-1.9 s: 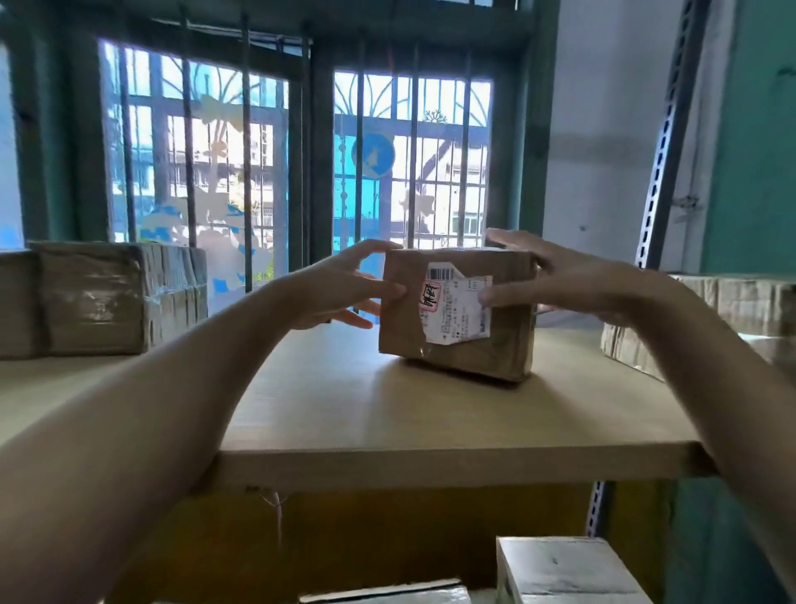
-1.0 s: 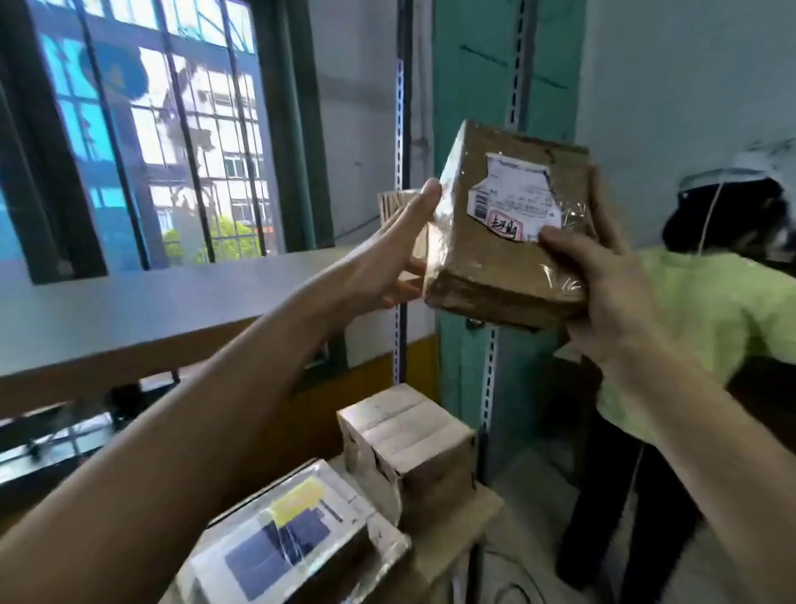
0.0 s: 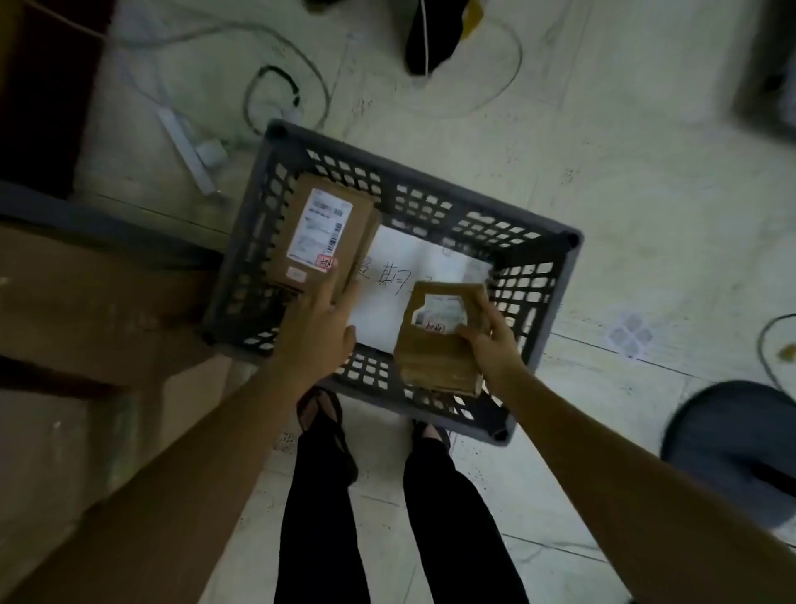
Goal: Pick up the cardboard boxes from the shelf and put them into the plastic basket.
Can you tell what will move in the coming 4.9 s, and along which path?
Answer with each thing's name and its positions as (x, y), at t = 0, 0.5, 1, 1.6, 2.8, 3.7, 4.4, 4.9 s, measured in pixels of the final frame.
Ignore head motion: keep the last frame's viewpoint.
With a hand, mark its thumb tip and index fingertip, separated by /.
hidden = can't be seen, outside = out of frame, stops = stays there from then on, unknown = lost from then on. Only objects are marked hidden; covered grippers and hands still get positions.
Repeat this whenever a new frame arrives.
small taped cardboard box with torn label: (442, 334) (393, 256) (388, 249) stops
left hand: (357, 323)/(358, 271) (357, 270)/(351, 224) (357, 264)/(347, 214) unknown
right hand: (459, 323)/(473, 290) (395, 265)/(422, 252) (389, 268)/(409, 237) unknown

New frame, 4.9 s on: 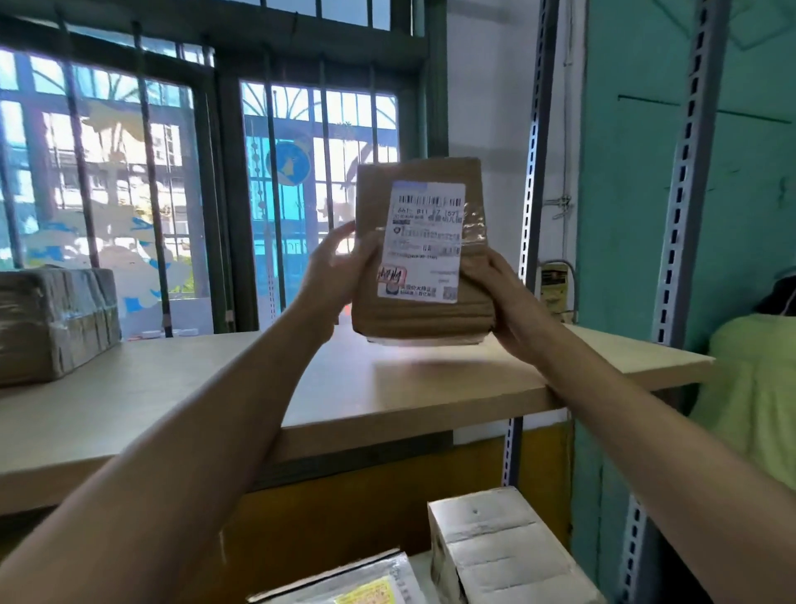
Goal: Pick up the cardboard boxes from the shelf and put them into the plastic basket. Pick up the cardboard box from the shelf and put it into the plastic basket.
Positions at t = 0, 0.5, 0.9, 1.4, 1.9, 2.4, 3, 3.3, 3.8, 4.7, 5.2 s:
thick brown cardboard box with white label: (420, 249) (763, 367) outside outside outside outside outside outside outside hidden hidden
left hand: (378, 230)/(378, 227) (665, 301)/(633, 232) outside outside outside outside outside outside outside outside outside
right hand: (460, 263)/(459, 242) outside outside outside outside outside outside outside outside outside outside

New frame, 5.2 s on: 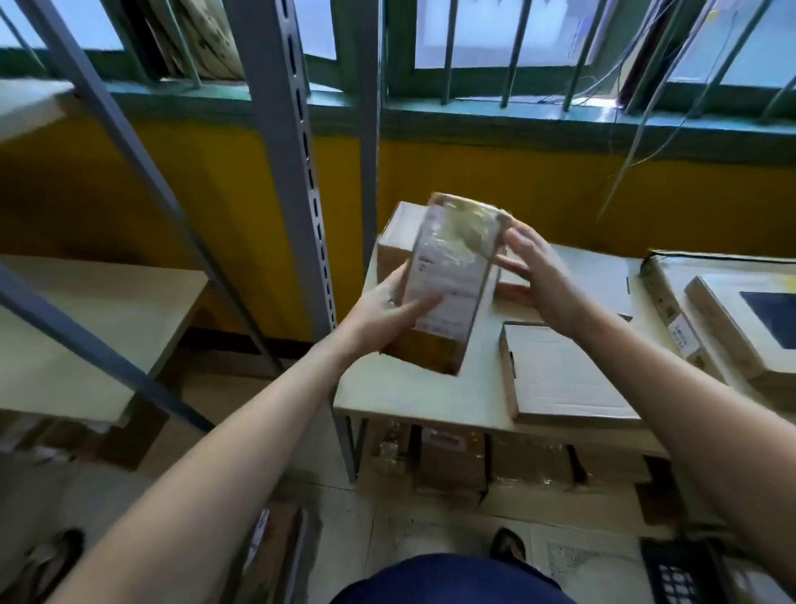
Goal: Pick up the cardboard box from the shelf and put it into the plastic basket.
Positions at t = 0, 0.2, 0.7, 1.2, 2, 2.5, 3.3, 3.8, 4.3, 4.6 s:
cardboard box with yellow tape: (445, 281) (438, 261) (430, 337) (430, 343) (422, 338) stops
clear-taped cardboard box with white label: (400, 237) (400, 237) (400, 237) (436, 251) (453, 190) (428, 257) stops
flat brown mailer box: (585, 281) (585, 281) (585, 281) (585, 281) (585, 281) (585, 281) (567, 275) (634, 231) (715, 268) outside
left hand: (443, 292)/(432, 258) (416, 255)/(437, 259) (420, 317)/(427, 288) (439, 349)/(449, 300) (404, 174)/(397, 163) (396, 233)/(389, 219) (532, 287)/(532, 276) (578, 185)/(570, 148) (640, 204)/(601, 169) outside
right hand: (500, 233)/(485, 217) (475, 228)/(477, 199) (466, 312)/(479, 312) (476, 267)/(487, 254) (568, 161)/(530, 169) (473, 249)/(470, 240) (598, 314)/(594, 286) (689, 223)/(691, 198) (794, 277)/(791, 272) outside

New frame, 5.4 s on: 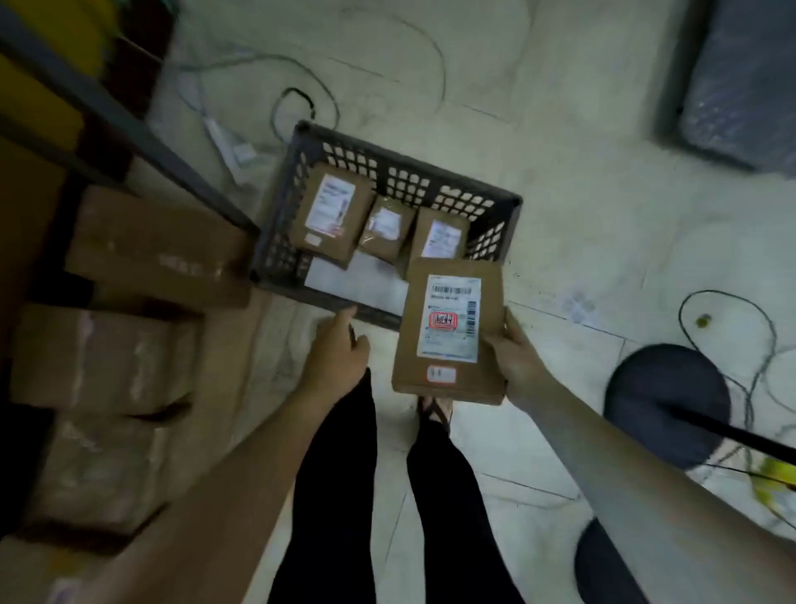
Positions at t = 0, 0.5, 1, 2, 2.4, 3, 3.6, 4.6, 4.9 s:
flat brown mailer box: (450, 329) (432, 247) (446, 249) stops
left hand: (364, 331)/(358, 306) (400, 248)/(397, 224) (427, 241)/(428, 226) unknown
right hand: (478, 327)/(482, 304) (453, 251)/(464, 242) (434, 276)/(453, 243) unknown

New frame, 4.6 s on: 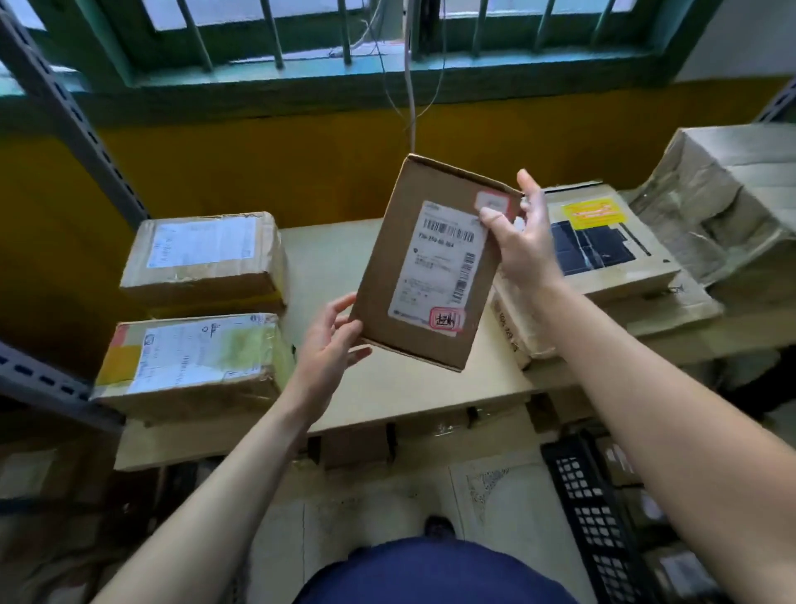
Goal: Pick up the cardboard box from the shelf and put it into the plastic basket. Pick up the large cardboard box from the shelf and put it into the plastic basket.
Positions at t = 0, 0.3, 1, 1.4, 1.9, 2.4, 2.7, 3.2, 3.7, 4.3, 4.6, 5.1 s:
flat brown mailer box: (437, 263) (562, 340) outside (670, 531) (655, 510) stops
flat Wacom tablet box: (595, 247) (595, 247) (595, 247) (595, 247) (595, 247) (595, 247) (595, 247) (595, 247) (595, 247) (575, 233) (595, 240) (564, 258)
left hand: (363, 311)/(368, 292) (496, 391)/(501, 353) (690, 523)/(681, 508) (639, 498)/(655, 484) (613, 502)/(650, 503) (636, 508)/(658, 502) (683, 516)/(688, 494) outside (567, 331)/(570, 274) (549, 293)/(512, 244) (539, 227)/(506, 185) (502, 246)/(482, 229)
right hand: (483, 206)/(520, 171) (610, 327)/(656, 304) outside (696, 544)/(713, 556) (654, 517)/(678, 513) (662, 541)/(682, 533) (706, 569)/(709, 555) outside (639, 342)/(631, 298) (679, 230)/(682, 210) (731, 168)/(702, 140) (690, 221)/(723, 188)

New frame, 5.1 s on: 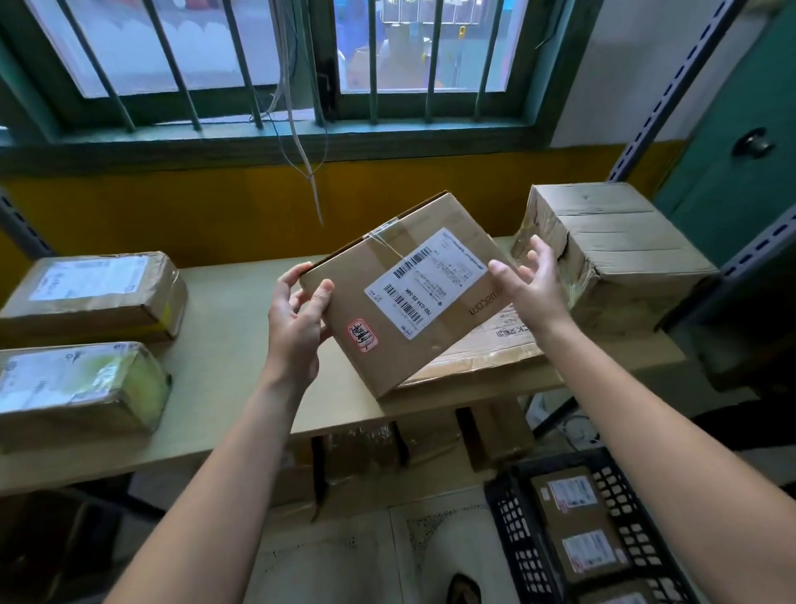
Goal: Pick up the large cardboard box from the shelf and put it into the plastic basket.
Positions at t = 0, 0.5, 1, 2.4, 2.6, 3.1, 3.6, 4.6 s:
flat brown mailer box: (618, 594) (618, 594) (618, 594) (618, 594) (618, 594) outside outside outside
flat Wacom tablet box: (408, 291) (552, 437) (675, 561) (596, 556) (597, 556) (591, 556) (587, 554) (672, 561)
left hand: (327, 280)/(314, 266) (510, 414)/(516, 370) (653, 522)/(651, 496) (555, 567)/(606, 580) (551, 557)/(597, 570) (550, 578)/(598, 588) (558, 580)/(598, 598) (647, 531)/(647, 513)
right hand: (491, 259)/(527, 233) (618, 431)/(625, 405) (723, 596)/(740, 583) (607, 596)/outside outside (611, 589)/(641, 584) (615, 592)/(649, 600) (656, 593)/(685, 577)

